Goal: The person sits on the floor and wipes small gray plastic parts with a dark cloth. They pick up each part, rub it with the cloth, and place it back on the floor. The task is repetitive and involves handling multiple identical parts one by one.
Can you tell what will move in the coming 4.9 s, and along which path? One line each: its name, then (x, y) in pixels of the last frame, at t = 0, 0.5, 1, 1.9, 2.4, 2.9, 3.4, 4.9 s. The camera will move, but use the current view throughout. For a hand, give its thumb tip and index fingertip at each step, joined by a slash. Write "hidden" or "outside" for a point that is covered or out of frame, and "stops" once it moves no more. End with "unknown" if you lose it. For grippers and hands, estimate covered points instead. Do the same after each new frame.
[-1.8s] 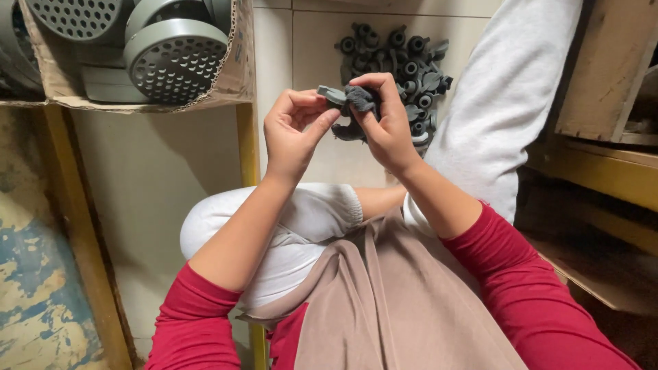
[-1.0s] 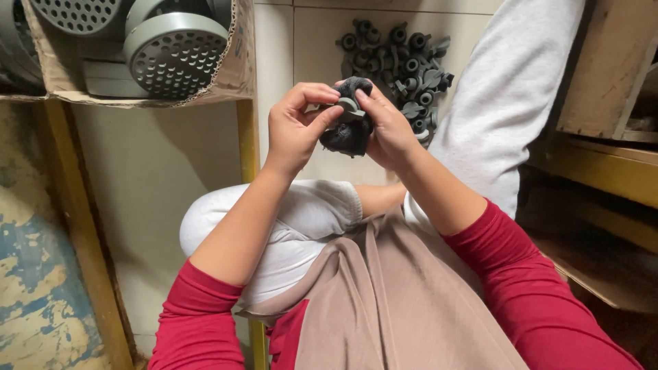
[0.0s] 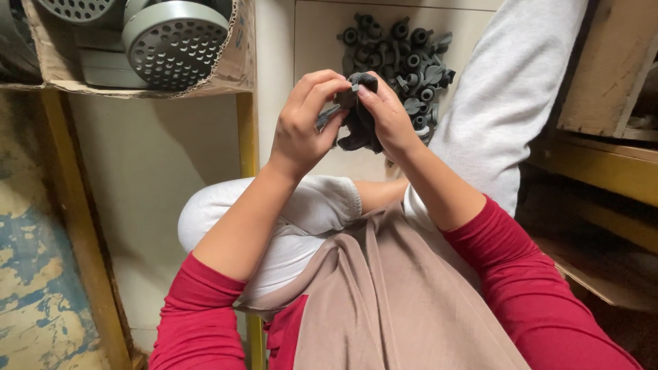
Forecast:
dark cloth: (360, 117) (351, 104) (355, 106) (356, 109) (367, 101) (364, 109) (373, 104) (407, 12)
small gray plastic part: (347, 96) (330, 91) (334, 90) (330, 84) (340, 91) (333, 102) (343, 100) hidden
left hand: (346, 105)/(348, 82) (332, 95)/(330, 96) (340, 100)/(334, 83) (332, 94)/(323, 82) (340, 101)/(338, 96) (338, 107)/(329, 86) (342, 107)/(342, 100) (349, 116)/(365, 70)
right hand: (360, 90)/(348, 92) (342, 107)/(342, 92) (343, 104)/(343, 88) (348, 102)/(342, 75) (358, 95)/(361, 89) (346, 105)/(347, 102) (371, 75)/(363, 68) outside

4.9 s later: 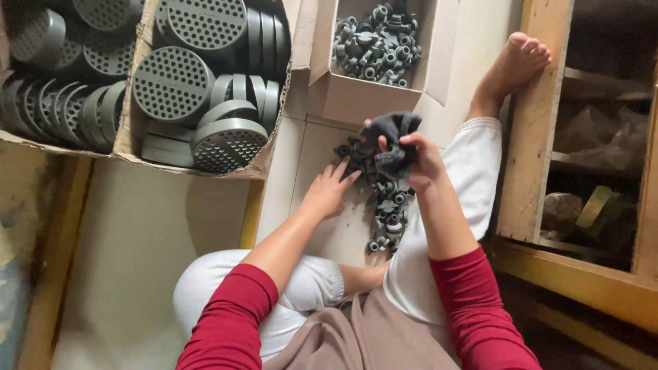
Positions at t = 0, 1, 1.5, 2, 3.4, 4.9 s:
dark cloth: (393, 142) (375, 172) (361, 187) (364, 169) (366, 176) (363, 175)
small gray plastic part: hidden (329, 199) (346, 177) (353, 164) (360, 163) (349, 166)
left hand: (341, 205)/(357, 173) (328, 209)/(322, 189) (343, 188)/(350, 180) (355, 175)/(355, 151) (359, 175)/(359, 158) (350, 175)/(348, 161)
right hand: (396, 133)/(383, 129) (377, 159)/(371, 159) (364, 162)/(342, 164) (375, 152)/(358, 142) (363, 163)/(362, 160) (356, 169)/(357, 163)

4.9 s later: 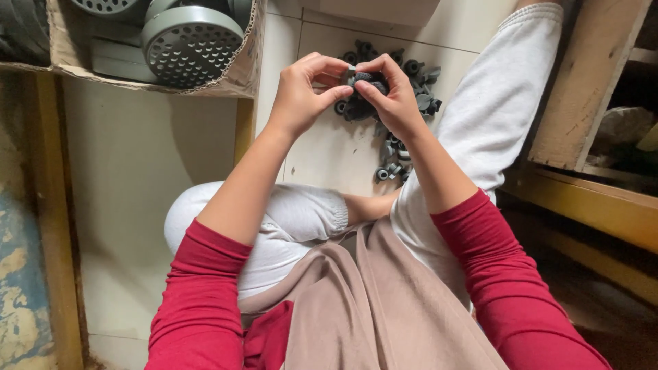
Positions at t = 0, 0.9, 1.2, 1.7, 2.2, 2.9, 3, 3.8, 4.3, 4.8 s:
dark cloth: (368, 90) (377, 85) (377, 85) (389, 76) (381, 79) (377, 82) (379, 81) (376, 84) (387, 84) (356, 104)
small gray plastic part: (351, 78) (362, 72) (360, 77) (356, 75) (358, 77) (353, 59) (355, 62) (365, 76) (373, 85) (341, 47)
left hand: (352, 91)/(349, 71) (352, 72)/(352, 67) (363, 86)/(359, 63) (360, 87)/(358, 51) (369, 92)/(344, 52) (350, 70)/(350, 46) (349, 74)/(350, 49) (360, 90)/(364, 77) (365, 92)/(372, 79) (327, 54)/(337, 44)
right hand: (358, 82)/(360, 75) (377, 68)/(376, 63) (371, 72)/(375, 67) (405, 50)/(402, 55) (382, 62)/(378, 58) (387, 59)/(385, 58) (387, 59)/(384, 54) (375, 70)/(380, 66) (396, 54)/(398, 57) (362, 83)/(357, 72)

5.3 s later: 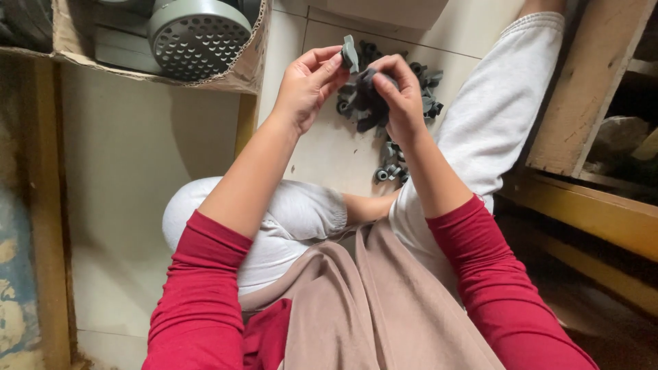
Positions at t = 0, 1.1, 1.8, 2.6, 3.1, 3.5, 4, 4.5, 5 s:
dark cloth: (371, 99) (388, 80) (380, 102) outside (392, 93) (379, 85) (369, 84) (385, 74) (396, 74)
small gray plastic part: (350, 54) (371, 92) (367, 75) hidden hidden hidden hidden hidden hidden
small gray plastic part: hidden hidden hidden (360, 114) (351, 102) (366, 69) (359, 62) (372, 73) (369, 70)
left hand: (339, 59)/(342, 50) (363, 94)/(372, 84) (362, 81)/(356, 36) (339, 120)/(344, 116) (350, 105)/(348, 97) (364, 74)/(363, 60) (358, 72)/(361, 60) (369, 80)/(374, 67) (361, 67)/(367, 69)
right hand: (375, 75)/(374, 77) (393, 55)/(395, 59) (372, 81)/(361, 66) outside (386, 86)/(384, 67) (386, 65)/(375, 43) (382, 75)/(368, 33) (392, 59)/(384, 50) (418, 43)/(400, 39)

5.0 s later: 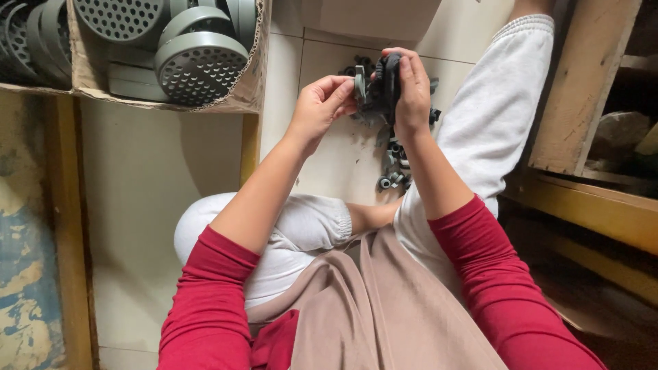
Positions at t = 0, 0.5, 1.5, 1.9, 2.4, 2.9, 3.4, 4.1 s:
dark cloth: (385, 87) (377, 87) (362, 99) (359, 105) (365, 98) (363, 101) (370, 91) (365, 100)
small gray plastic part: (360, 85) (366, 102) (347, 69) (348, 71) (355, 83) (355, 81) (345, 83) (355, 93)
left hand: (351, 83)/(358, 84) (364, 103)/(363, 103) (341, 75)/(342, 72) (342, 81)/(341, 76) (349, 87)/(351, 78) (350, 84)/(347, 86) (351, 99)/(339, 63) (343, 97)/(354, 79)
right hand: (403, 58)/(386, 55) (371, 72)/(370, 71) (357, 90)/(355, 89) (362, 86)/(355, 85) (364, 83)/(353, 65) (362, 85)/(353, 62) (379, 78)/(365, 53) (365, 86)/(359, 77)

